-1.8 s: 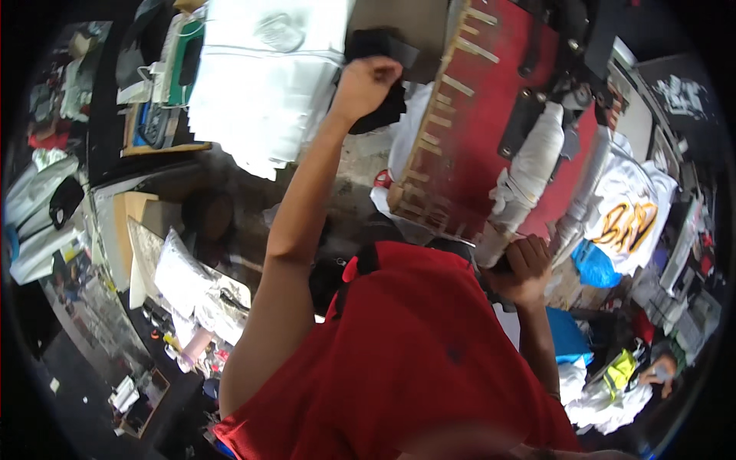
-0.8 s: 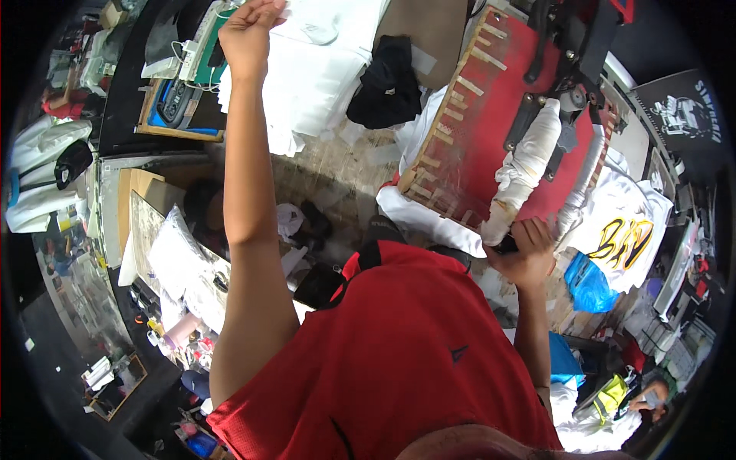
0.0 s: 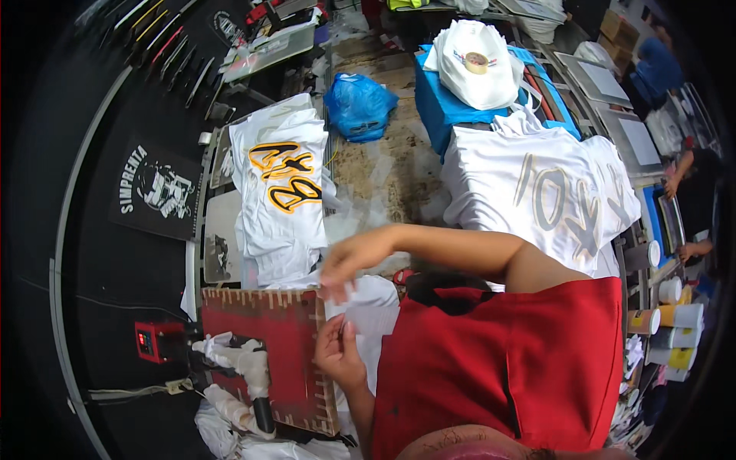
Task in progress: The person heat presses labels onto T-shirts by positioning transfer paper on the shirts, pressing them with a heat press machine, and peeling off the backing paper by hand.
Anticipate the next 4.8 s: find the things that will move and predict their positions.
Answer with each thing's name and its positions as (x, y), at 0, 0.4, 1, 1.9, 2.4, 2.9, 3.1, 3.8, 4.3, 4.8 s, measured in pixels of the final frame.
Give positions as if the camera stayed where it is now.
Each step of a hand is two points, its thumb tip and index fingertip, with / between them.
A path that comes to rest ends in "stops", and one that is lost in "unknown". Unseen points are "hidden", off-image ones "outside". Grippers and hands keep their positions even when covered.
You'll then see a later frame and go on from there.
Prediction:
small translucent label transfer sheet: (340, 313) (364, 304) (345, 335) (338, 349) (350, 323) (349, 318) (352, 325) (339, 318) (341, 311) (356, 304)
left hand: (348, 323)/(336, 314) (355, 309)/(352, 303) (340, 346)/(342, 342) (315, 364)/(316, 361) (286, 346)/(270, 364) unknown
right hand: (322, 283)/(328, 297) (374, 291)/(368, 291) (348, 324)/(346, 321) (340, 339)/(340, 336) (349, 315)/(350, 312) (348, 309)/(350, 306) (347, 317)/(348, 313) (346, 305)/(344, 307) (341, 306)/(344, 303) (358, 302)/(362, 298)

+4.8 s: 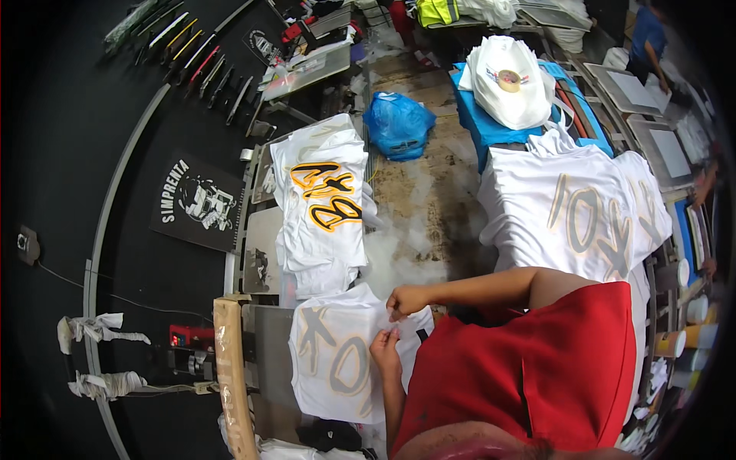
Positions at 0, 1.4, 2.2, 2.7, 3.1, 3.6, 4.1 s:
small translucent label transfer sheet: (391, 322) (340, 371) (329, 366) (332, 367) (331, 364) (314, 364) (311, 362)
left hand: (396, 328)/(397, 328) (343, 382)/(340, 380) (327, 380)/(319, 380) (331, 377)/(318, 376) (320, 374)/(304, 373) (327, 370)/(301, 371) (318, 371)/(303, 371)
right hand: (393, 320)/(397, 317) (343, 362)/(339, 360) (329, 359)/(329, 353) (332, 359)/(331, 353) (332, 356)/(329, 351) (320, 357)/(321, 356) (312, 353)/(315, 350)

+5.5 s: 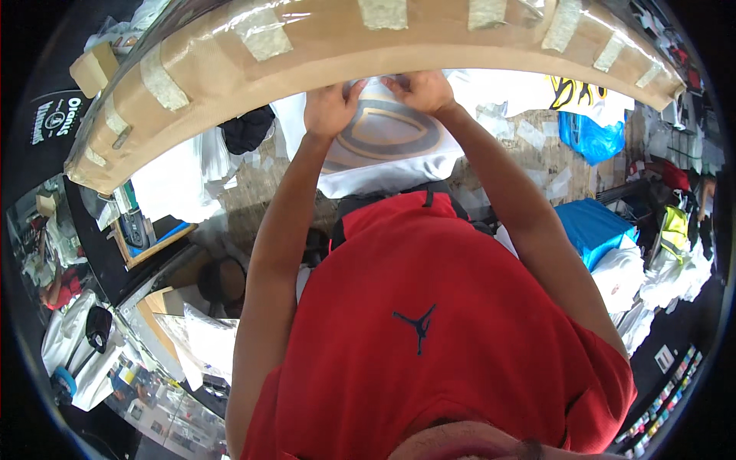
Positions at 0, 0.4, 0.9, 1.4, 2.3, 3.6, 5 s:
small translucent label transfer sheet: (373, 84) hidden hidden hidden (369, 75) (366, 65) (365, 59)
left hand: (363, 81)/(353, 58) (359, 82)/(348, 65) (360, 82)/(352, 62) (360, 81)/(352, 59) (355, 78)/(352, 58) (357, 75)/(352, 55) (355, 68)/(348, 47)
right hand: (389, 79)/(383, 58) (389, 78)/(389, 63) (391, 79)/(388, 59) (391, 76)/(387, 58) (391, 72)/(385, 56) (388, 70)/(383, 52) (387, 61)/(381, 44)

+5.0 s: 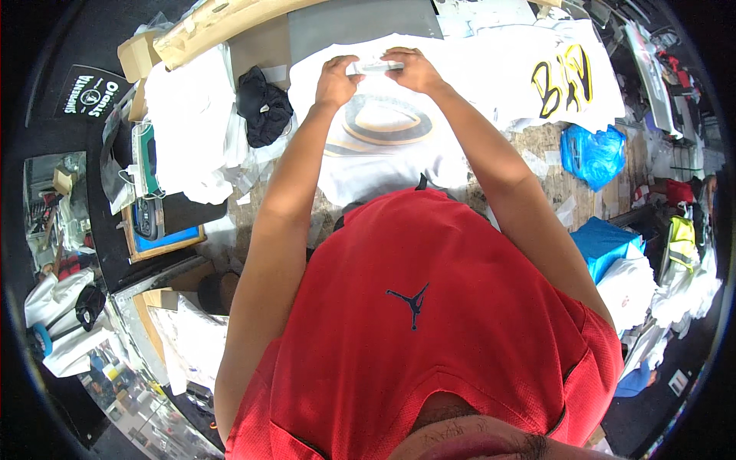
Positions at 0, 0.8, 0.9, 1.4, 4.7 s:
red heat press upper platen with handle: (236, 16) (236, 16) (236, 16) (236, 16) outside

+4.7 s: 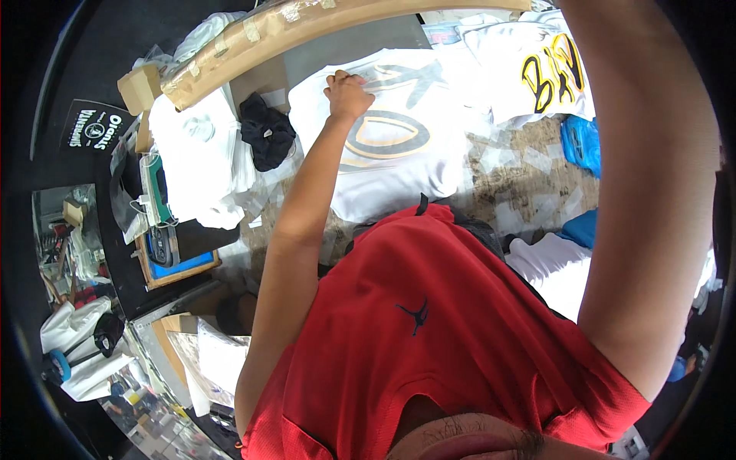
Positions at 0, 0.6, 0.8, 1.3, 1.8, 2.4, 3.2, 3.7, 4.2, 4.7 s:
red heat press upper platen with handle: (311, 21) (343, 29) (372, 55) (341, 71) (339, 72) (364, 75) (373, 68) (374, 81) stops
left hand: (368, 95)/(364, 81) (358, 98)/(362, 92) (396, 194)/(407, 184) (401, 125)/(386, 84) (401, 126)/(381, 95) (400, 126)/(379, 105) (391, 127)/(374, 106) (396, 115)/(388, 98) (398, 113)/(385, 92) (389, 114)/(379, 101)
right hand: outside outside outside (381, 123)/(384, 117) (379, 125)/(374, 112) (376, 129)/(378, 123) (373, 140)/(374, 131) (370, 131)/(377, 121) stops

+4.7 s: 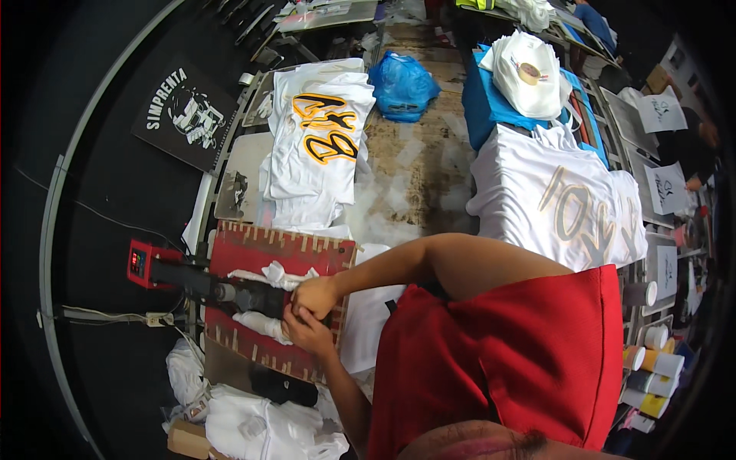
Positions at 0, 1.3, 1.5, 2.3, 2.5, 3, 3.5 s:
right hand: (309, 318)/(308, 310) (451, 263)/(468, 267) (449, 262)/(463, 269) (448, 254)/(460, 262) (447, 257)/(460, 268) (447, 259)/(460, 266) (444, 256)/(467, 267)

